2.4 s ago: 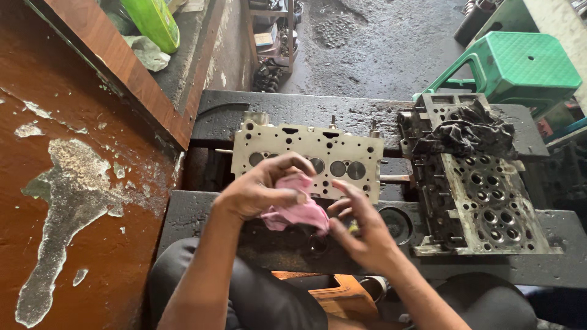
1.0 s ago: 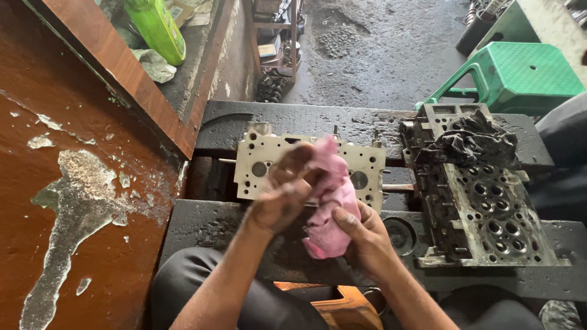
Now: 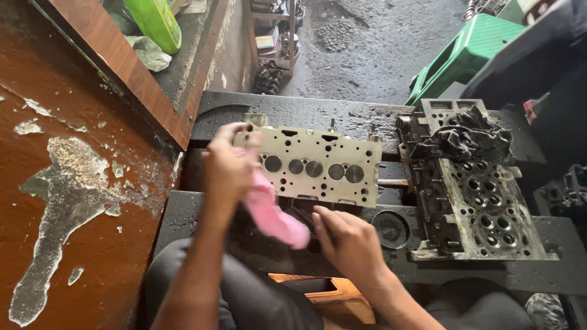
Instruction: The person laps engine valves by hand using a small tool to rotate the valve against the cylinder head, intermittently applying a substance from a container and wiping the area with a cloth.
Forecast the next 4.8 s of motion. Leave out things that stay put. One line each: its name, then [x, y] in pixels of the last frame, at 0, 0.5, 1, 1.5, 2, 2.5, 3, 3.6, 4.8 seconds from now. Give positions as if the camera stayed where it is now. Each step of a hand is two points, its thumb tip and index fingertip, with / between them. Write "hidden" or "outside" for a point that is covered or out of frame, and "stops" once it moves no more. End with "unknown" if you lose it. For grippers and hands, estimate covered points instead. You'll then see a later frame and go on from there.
pink cloth: [271, 211] [221, 200] [240, 183] [243, 187] [272, 192] [272, 191] [276, 191] [317, 186] [300, 170]
valve lapping stick with orange suction cup: [303, 218] [303, 218] [320, 224] [319, 225] [348, 242] [461, 216] [443, 195] [369, 226] [298, 202]
left hand: [257, 135]/[245, 127] [237, 161]/[211, 153] [238, 151]/[240, 136] [295, 152]/[296, 147] [344, 203]/[330, 169] [345, 196]/[330, 164] [355, 196]/[330, 164] [324, 184]/[329, 158] [298, 166]/[304, 167]
right hand: [319, 218]/[321, 207] [352, 212]/[354, 207] [344, 258]/[355, 260] [355, 251]/[357, 258] [358, 257]/[364, 244] [471, 218]/[475, 223] [400, 192]/[398, 185] [345, 224]/[346, 192] [339, 216]/[318, 222]

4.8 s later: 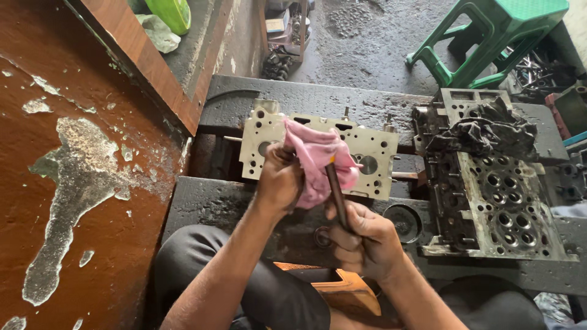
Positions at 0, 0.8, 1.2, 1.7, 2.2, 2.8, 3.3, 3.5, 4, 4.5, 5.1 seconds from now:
pink cloth: [316, 160] [319, 159] [284, 156] [313, 162] [320, 159] [266, 193] [252, 197] stops
valve lapping stick with orange suction cup: [338, 197] [351, 181] [395, 163] [442, 150] [408, 174] [344, 160] [341, 153] [342, 150] [329, 153] [333, 156] [332, 150]
left hand: [313, 156]/[319, 157] [317, 157]/[321, 142] [279, 124]/[281, 124] [315, 149]/[291, 137] [334, 151]/[298, 137] [262, 171]/[266, 162] [260, 154]/[259, 147] [271, 141]/[269, 133] [279, 126]/[275, 116] [272, 120]/[268, 108] [272, 120]/[268, 108]
right hand: [355, 209]/[332, 214] [366, 213]/[363, 171] [391, 187]/[397, 158] [410, 180]/[425, 153] [402, 177]/[405, 163] [334, 165]/[330, 157] [330, 156]/[333, 150] [329, 153]/[335, 146] [333, 155]/[333, 137] [339, 151]/[346, 145] [344, 153]/[351, 148]

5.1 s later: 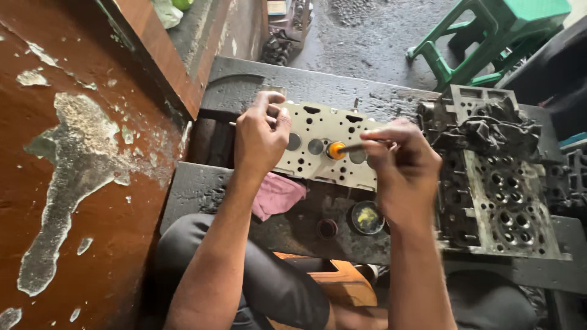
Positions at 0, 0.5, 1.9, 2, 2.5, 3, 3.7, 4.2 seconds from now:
valve lapping stick with orange suction cup: [356, 148] [348, 146] [356, 151] [357, 152] [353, 152] [357, 149] [362, 145] [338, 146]
left hand: [286, 111]/[282, 97] [286, 110]/[282, 98] [363, 122]/[372, 71] [414, 206]/[393, 130] [422, 187]/[386, 119] [364, 87]/[375, 52] [424, 228]/[389, 156] [404, 167]/[364, 93]
right hand: [370, 151]/[376, 146] [347, 149]/[366, 141] [381, 111]/[412, 82] [385, 99]/[431, 72] [436, 87]/[433, 63] [386, 128]/[379, 100] [428, 71]/[436, 46] [387, 93]/[399, 70]

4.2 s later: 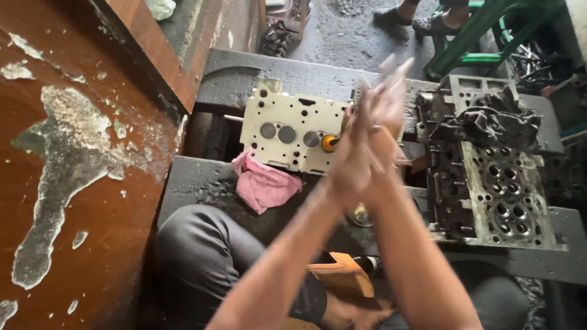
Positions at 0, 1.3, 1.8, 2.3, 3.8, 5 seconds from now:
valve lapping stick with orange suction cup: [337, 141] [356, 138] [353, 145] [343, 138] [352, 143] [351, 139]
left hand: [401, 163]/[362, 88] [375, 178]/[350, 136] [273, 52]/[278, 56] [367, 146]/[368, 123] [372, 145]/[362, 135] [351, 143]/[357, 137]
right hand: [388, 87]/[400, 64] [450, 65]/[435, 44] [387, 125]/[380, 143] [405, 124]/[388, 118] [343, 253]/[328, 224] [353, 181]/[352, 154]

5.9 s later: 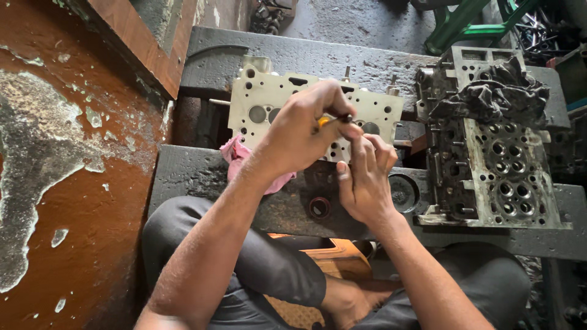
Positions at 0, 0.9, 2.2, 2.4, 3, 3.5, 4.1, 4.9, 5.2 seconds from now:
valve lapping stick with orange suction cup: [336, 119] [346, 112] [342, 114] [351, 111] [335, 121] [324, 128] [345, 123] [359, 114] [333, 121]
left hand: [350, 125]/[342, 109] [353, 116]/[350, 110] [367, 124]/[351, 107] [360, 118]/[358, 108] [353, 72]/[339, 23] [370, 109]/[369, 52] [382, 144]/[360, 81] [410, 167]/[369, 99] [376, 138]/[356, 69]
right hand: [341, 164]/[356, 129] [353, 160]/[368, 128] [494, 116]/[498, 112] [495, 118]/[502, 118] [353, 114]/[346, 83] [388, 93]/[368, 63] [416, 49]/[429, 23] [432, 31]/[437, 5] [389, 68]/[397, 39]

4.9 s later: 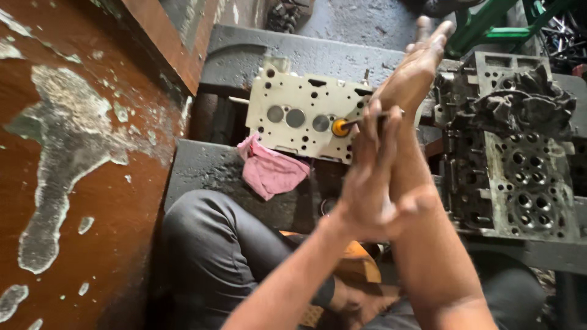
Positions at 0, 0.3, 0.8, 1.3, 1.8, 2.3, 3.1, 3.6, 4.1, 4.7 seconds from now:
valve lapping stick with orange suction cup: [363, 120] [337, 126] [354, 117] [353, 123] [357, 117] [351, 126] [347, 125] [349, 126] [347, 118] [356, 116]
left hand: [413, 177]/[376, 108] [381, 147]/[363, 77] [394, 180]/[361, 115] [395, 166]/[360, 102] [350, 91]/[338, 44] [307, 119]/[284, 85] [368, 127]/[380, 104] [366, 132]/[358, 119] [367, 121]/[353, 112] [366, 121]/[359, 114]
right hand: [439, 41]/[444, 16] [394, 76]/[403, 47] [428, 33]/[430, 7] [415, 52]/[422, 25] [358, 99]/[379, 66] [438, 49]/[390, 44] [407, 125]/[393, 119] [358, 224]/[362, 200] [355, 226]/[357, 199] [362, 163]/[352, 127]

